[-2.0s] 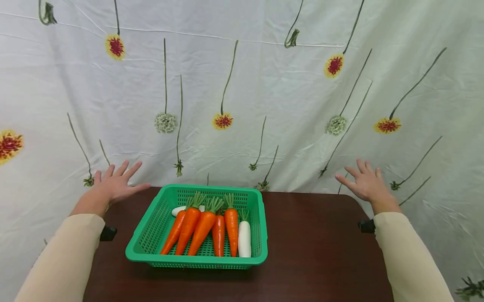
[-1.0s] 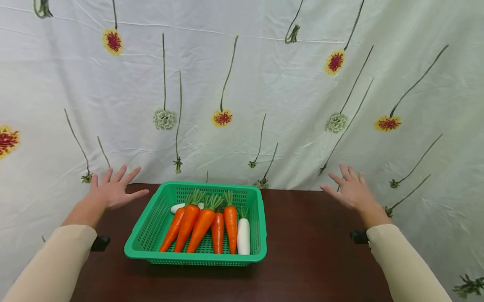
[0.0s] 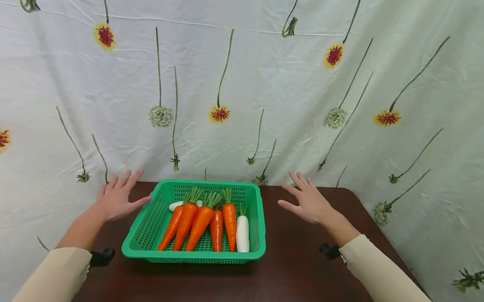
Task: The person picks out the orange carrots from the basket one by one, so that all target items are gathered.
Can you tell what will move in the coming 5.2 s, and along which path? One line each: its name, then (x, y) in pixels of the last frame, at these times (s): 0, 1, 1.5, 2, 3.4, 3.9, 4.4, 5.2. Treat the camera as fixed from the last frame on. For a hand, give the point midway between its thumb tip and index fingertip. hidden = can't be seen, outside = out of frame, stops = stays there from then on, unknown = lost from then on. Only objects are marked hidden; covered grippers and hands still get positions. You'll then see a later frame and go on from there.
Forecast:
orange carrot: (230, 223) (230, 223) (230, 223) (230, 223) (230, 222) (229, 219) (231, 216) (238, 207)
left hand: (138, 182) (140, 196) (136, 204) stops
right hand: (271, 193) (235, 204) (225, 201) (219, 198) (215, 209) (214, 206) (217, 201) (226, 189)

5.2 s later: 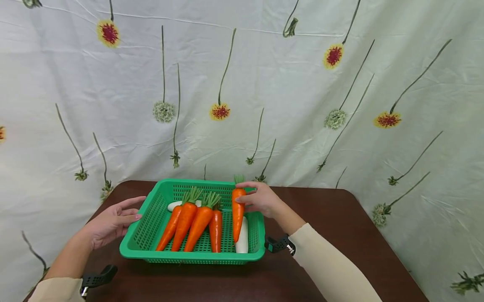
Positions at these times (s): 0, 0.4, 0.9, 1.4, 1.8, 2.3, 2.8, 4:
orange carrot: (238, 211) (250, 207) (266, 208) (274, 214) (277, 220) (277, 229) stops
right hand: (226, 192) (239, 188) (255, 189) (263, 196) (265, 203) (266, 212) stops

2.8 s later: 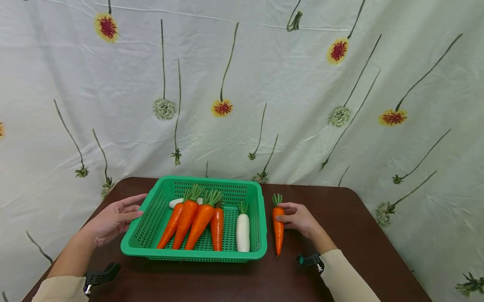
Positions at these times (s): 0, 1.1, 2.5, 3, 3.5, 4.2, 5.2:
right hand: (267, 211) (267, 209) (264, 201) (255, 195) (245, 191) (222, 197) (199, 209)

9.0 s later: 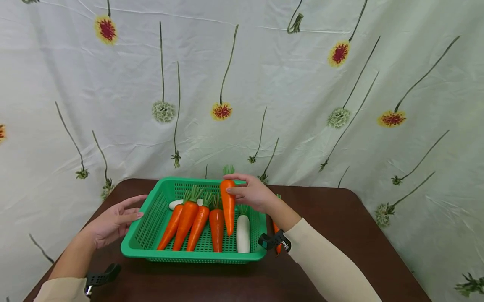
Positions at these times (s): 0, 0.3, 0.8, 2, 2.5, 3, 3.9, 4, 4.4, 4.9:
orange carrot: (228, 203) (241, 201) (257, 202) (288, 213) (291, 217) (292, 222) (293, 226) stops
right hand: (216, 184) (228, 182) (245, 184) (278, 196) (281, 201) (282, 206) (280, 210) stops

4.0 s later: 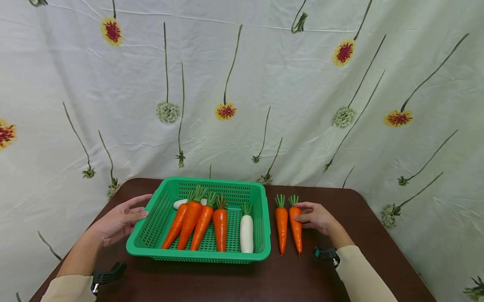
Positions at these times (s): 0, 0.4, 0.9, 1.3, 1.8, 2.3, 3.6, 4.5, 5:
right hand: (284, 211) (284, 212) (285, 211) (285, 212) (286, 213) (285, 206) (249, 201) (222, 206) (210, 212)

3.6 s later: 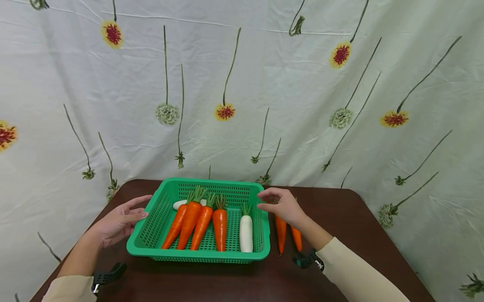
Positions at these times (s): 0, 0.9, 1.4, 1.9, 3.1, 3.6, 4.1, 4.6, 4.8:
right hand: (248, 201) (221, 206) (209, 212) (209, 213) (207, 217) (209, 215) (209, 212) stops

